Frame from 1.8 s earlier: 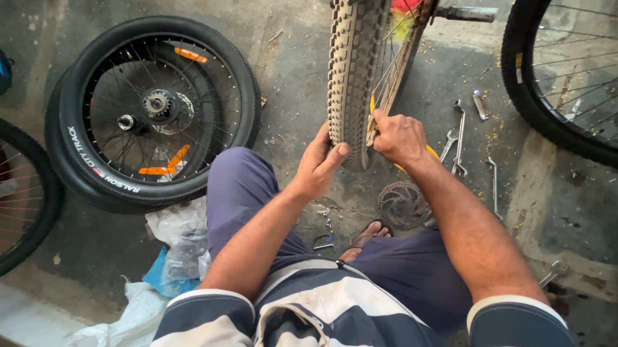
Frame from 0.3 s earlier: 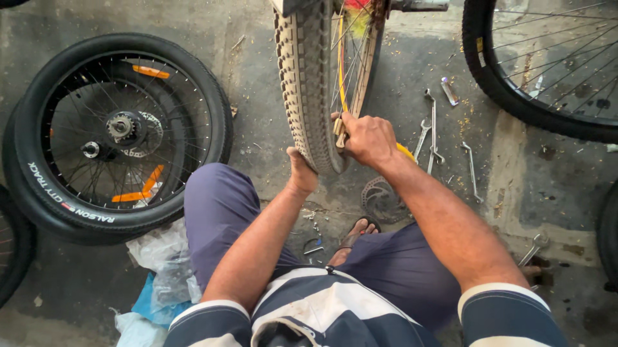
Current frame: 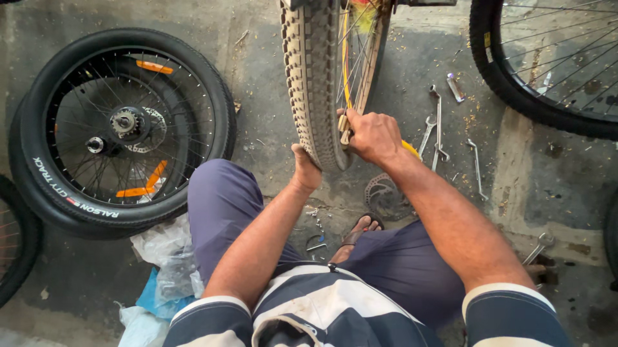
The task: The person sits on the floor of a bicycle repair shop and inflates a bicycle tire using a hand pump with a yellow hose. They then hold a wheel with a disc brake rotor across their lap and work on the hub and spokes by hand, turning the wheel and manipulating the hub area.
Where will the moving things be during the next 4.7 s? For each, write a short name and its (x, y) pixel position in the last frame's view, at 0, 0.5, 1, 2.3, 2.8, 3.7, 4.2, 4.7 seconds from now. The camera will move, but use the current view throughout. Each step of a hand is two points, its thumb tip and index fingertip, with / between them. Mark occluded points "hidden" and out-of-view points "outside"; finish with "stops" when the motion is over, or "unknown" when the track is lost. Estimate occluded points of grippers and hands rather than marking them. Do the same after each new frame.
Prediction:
yellow air hose with brass nozzle: (410, 149) (410, 147) (409, 144) (410, 140) (391, 168) (389, 166) (387, 161) (382, 163)
red bicycle with dusty knobby tire: (328, 60) (331, 51) (340, 43) (342, 4) (342, 21) (343, 44) (320, 68) (317, 71)
left hand: (290, 147)/(335, 118) (295, 147)/(335, 121) (300, 147)/(329, 112) (302, 121)/(335, 106) (309, 111)/(338, 100) (316, 115)/(336, 114) (298, 139)/(327, 124) (293, 138)/(328, 120)
right hand: (347, 133)/(341, 111) (350, 130)/(346, 113) (353, 129)/(355, 117) (349, 120)/(350, 109) (397, 90)/(409, 81) (380, 97)/(396, 88) (354, 128)/(357, 118) (349, 134)/(352, 122)

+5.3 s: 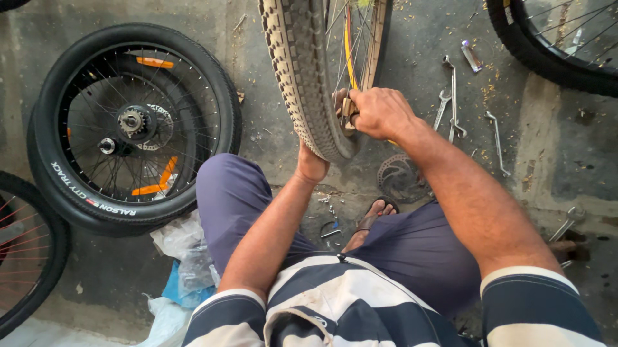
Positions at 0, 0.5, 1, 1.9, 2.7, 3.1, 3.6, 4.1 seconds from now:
yellow air hose with brass nozzle: (392, 143) (351, 75) (393, 137) (391, 145) (388, 142) (426, 145) (423, 161) (423, 161)
red bicycle with dusty knobby tire: (319, 50) (319, 46) outside outside outside (323, 53) stops
left hand: (303, 124)/(334, 105) (303, 122)/(328, 106) (307, 118)/(335, 97) (316, 1)/outside outside (289, 9)/outside (292, 144)/(288, 132) (292, 171)/(290, 162)
right hand: (356, 114)/(348, 99) (355, 119)/(354, 105) (353, 117)/(347, 94) (377, 64)/(388, 53) (396, 53)/(418, 39) (511, 56)/(562, 60) (507, 106)/(529, 84) (415, 198)/(419, 190)

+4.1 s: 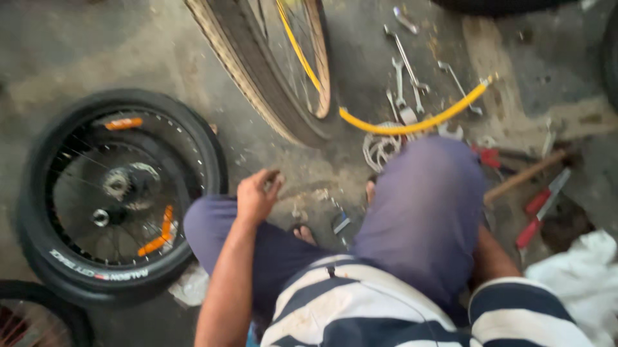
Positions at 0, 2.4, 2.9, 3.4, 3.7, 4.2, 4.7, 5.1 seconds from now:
black wheel with disc brake rotor and sprocket: (121, 185) (121, 185) (121, 185) (121, 185) (121, 185) (121, 185) (124, 181) (132, 179)
left hand: (283, 179)/(278, 171) (279, 189)/(264, 150) (277, 195)/(258, 153) (284, 189)/(263, 149) (296, 177)/(276, 145) (311, 185)/(298, 149) (126, 249)/(116, 260) (132, 252)/(145, 262)
right hand: (405, 166)/(406, 157) outside unknown

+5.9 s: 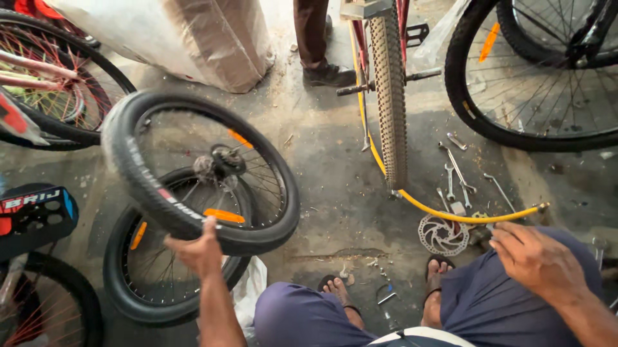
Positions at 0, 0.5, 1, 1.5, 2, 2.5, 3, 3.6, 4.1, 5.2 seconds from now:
black wheel with disc brake rotor and sprocket: (208, 169) (240, 154) (273, 155) (373, 189) (364, 212) (355, 224) (362, 211) stops
small metal hex key: (386, 299) (386, 299) (386, 299) hidden hidden hidden hidden hidden hidden (370, 201)
left hand: (210, 219)/(177, 230) (213, 161)/(164, 158) (306, 197)/(252, 170) (403, 278)/(396, 233) (396, 303)/(411, 275) (396, 304)/(395, 261) unknown
right hand: (493, 245)/(497, 233) (502, 241)/(508, 230) (451, 219)/(453, 205) (457, 169)/(443, 172) (439, 236)/(443, 241) (434, 238)/(448, 240) (405, 343)/(400, 339) (396, 326)/(393, 323) (422, 324)/(414, 320) (377, 194)/(375, 195)

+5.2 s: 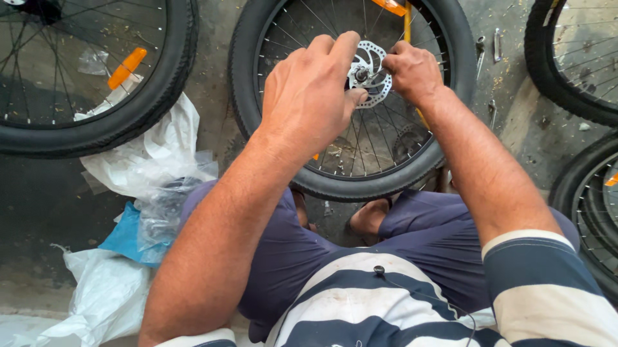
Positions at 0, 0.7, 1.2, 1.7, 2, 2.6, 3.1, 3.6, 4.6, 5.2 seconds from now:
left hand: (362, 98)/(350, 47) (354, 93)/(338, 39) (356, 92)/(339, 41) (358, 89)/(342, 34) (361, 90)/(345, 32) (358, 93)/(349, 39) (358, 93)/(346, 35) (360, 92)/(349, 34) (366, 89)/(353, 31) (367, 88)/(357, 30)
right hand: (389, 66)/(385, 66) (390, 70)/(384, 72) (376, 69)/(381, 63) (374, 58)/(382, 51) (376, 68)/(383, 63) (372, 59)/(377, 54) (370, 67)/(380, 64) (367, 67)/(376, 67) (370, 66)/(378, 63) (374, 72)/(378, 67)

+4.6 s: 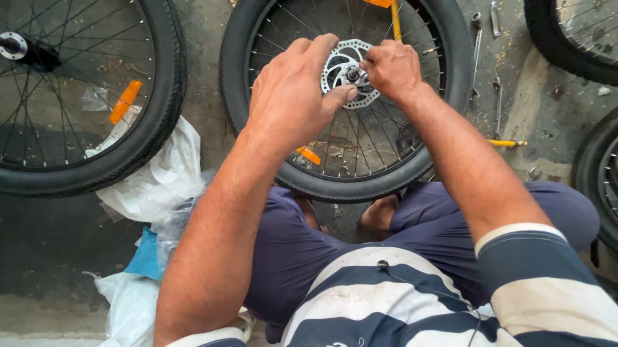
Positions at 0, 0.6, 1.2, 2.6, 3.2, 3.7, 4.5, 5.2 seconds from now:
left hand: (351, 95)/(330, 39) (353, 93)/(334, 37) (353, 92)/(332, 38) (345, 78)/(322, 43) (339, 70)/(311, 41) (335, 71)/(312, 39) (338, 71)/(312, 40) (341, 71)/(315, 38)
right hand: (361, 63)/(369, 58) (366, 68)/(369, 62) (361, 51)/(375, 51) (366, 62)/(357, 62) (348, 64)/(347, 57) (336, 58)/(344, 56) (342, 62)/(345, 55) (341, 48)/(345, 45)

